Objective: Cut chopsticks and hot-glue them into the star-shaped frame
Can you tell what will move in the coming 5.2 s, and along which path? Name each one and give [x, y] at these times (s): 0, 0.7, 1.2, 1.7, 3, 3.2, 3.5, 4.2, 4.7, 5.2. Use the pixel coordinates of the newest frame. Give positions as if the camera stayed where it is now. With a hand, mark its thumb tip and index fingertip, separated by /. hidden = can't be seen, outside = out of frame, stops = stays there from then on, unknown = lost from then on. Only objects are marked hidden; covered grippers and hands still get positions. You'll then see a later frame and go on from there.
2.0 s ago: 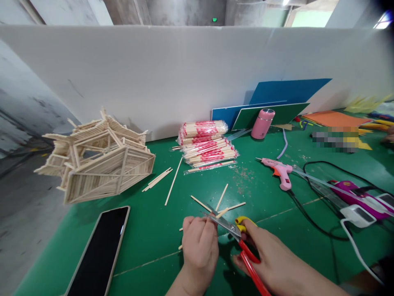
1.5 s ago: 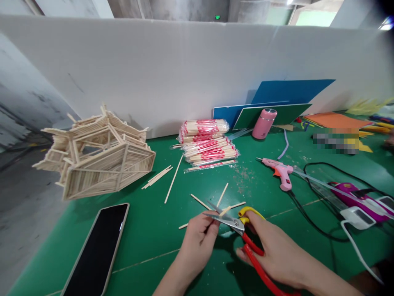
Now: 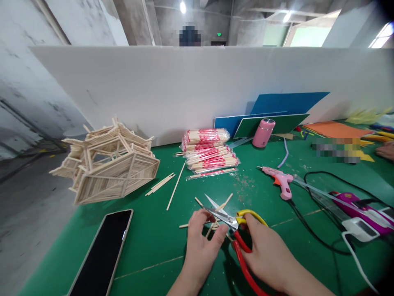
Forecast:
red and yellow scissors: [234, 224] [231, 219] [230, 220] [232, 224] [259, 196] stops
short chopstick piece: [217, 211] [216, 208] hidden hidden [224, 231] [220, 229] [224, 226] [217, 232] [216, 231] [219, 226]
star-shaped chopstick frame: [214, 221] [214, 221] [214, 221] [214, 221] [214, 221] [214, 221] [214, 221] [215, 217] [214, 213] [215, 210]
long cut chopstick: hidden hidden hidden [190, 223] [187, 224] [174, 227] [165, 256] stops
left hand: [224, 222]/[219, 218] [219, 211]/[196, 197] [222, 212]/[221, 196] [222, 213]/[223, 200] [222, 232]/[223, 238] [213, 235]/[210, 245] [200, 239]/[195, 243] [210, 241]/[207, 249] [212, 233]/[213, 238] [213, 234]/[216, 231]
right hand: [238, 239]/[240, 231] [238, 236]/[239, 220] [236, 236]/[238, 222] [234, 239]/[236, 226] [229, 232]/[221, 228] [227, 229]/[220, 227] [230, 228]/[224, 226] [225, 234]/[218, 230] [226, 232]/[221, 234] [228, 225]/[224, 226]

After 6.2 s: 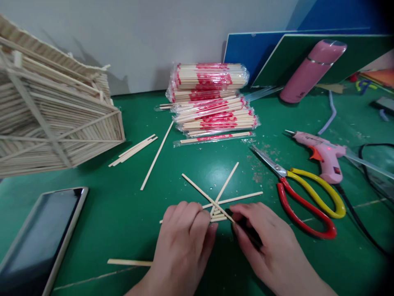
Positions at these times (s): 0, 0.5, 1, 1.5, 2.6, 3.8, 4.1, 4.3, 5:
left hand: [211, 223]/[211, 225] [209, 222]/[208, 231] [209, 222]/[208, 229] [208, 222]/[208, 229] [209, 223]/[207, 232] stops
right hand: [240, 226]/[229, 211] [239, 227]/[229, 212] [239, 228]/[228, 212] [239, 226]/[230, 211] [231, 222]/[224, 224] [235, 224]/[227, 221] [234, 224]/[226, 221] [233, 221]/[226, 220] [234, 219]/[226, 221]

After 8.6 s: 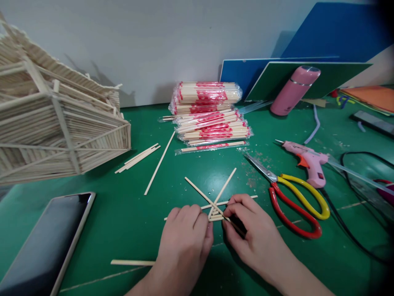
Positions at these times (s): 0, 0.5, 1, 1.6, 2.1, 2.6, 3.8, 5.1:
pink hot glue gun: [309, 158] [309, 158] [309, 158] [309, 158] [312, 158] hidden [280, 216] [286, 226]
short chopstick piece: [216, 219] [216, 219] [219, 219] hidden hidden hidden [205, 216] [213, 229]
left hand: [208, 222]/[206, 232] [208, 222]/[207, 231] [211, 226]/[215, 227] [210, 223]/[215, 228] [221, 236]/[222, 240] [204, 261]/[199, 270] [207, 233]/[202, 237] [207, 234]/[210, 237]
right hand: [230, 221]/[224, 221] [231, 223]/[224, 220] [235, 227]/[226, 221] [255, 215]/[248, 211] [321, 174]/[331, 162] unknown

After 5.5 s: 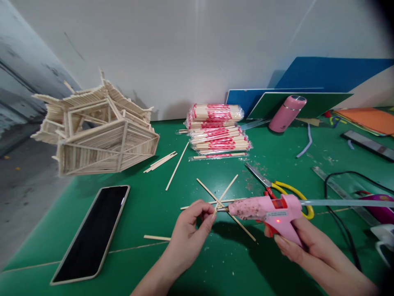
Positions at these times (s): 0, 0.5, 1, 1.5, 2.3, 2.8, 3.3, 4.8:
pink hot glue gun: [271, 212] [271, 213] [271, 211] [272, 212] [277, 207] [268, 222] [265, 222] hidden
short chopstick piece: [219, 210] [218, 211] [219, 210] [219, 211] [211, 204] [205, 207] [205, 207] [223, 211]
left hand: [216, 215]/[216, 221] [216, 216]/[216, 221] [215, 217]/[217, 221] [216, 217]/[216, 221] [213, 212]/[210, 215] [205, 205]/[200, 216] [205, 205]/[199, 218] [221, 215]/[219, 225]
right hand: [276, 237]/[270, 233] [278, 240]/[267, 229] [276, 241]/[277, 243] [277, 241]/[275, 240] [279, 238]/[272, 231] [271, 249]/[260, 238] [269, 246]/[258, 235] unknown

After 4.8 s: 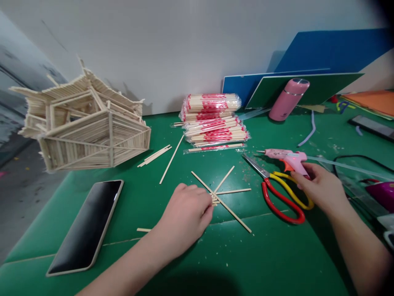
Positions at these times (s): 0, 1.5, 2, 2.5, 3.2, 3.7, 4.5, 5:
left hand: [212, 207]/[210, 217] [219, 201]/[217, 209] [214, 205]/[211, 204] [208, 206]/[209, 208] stops

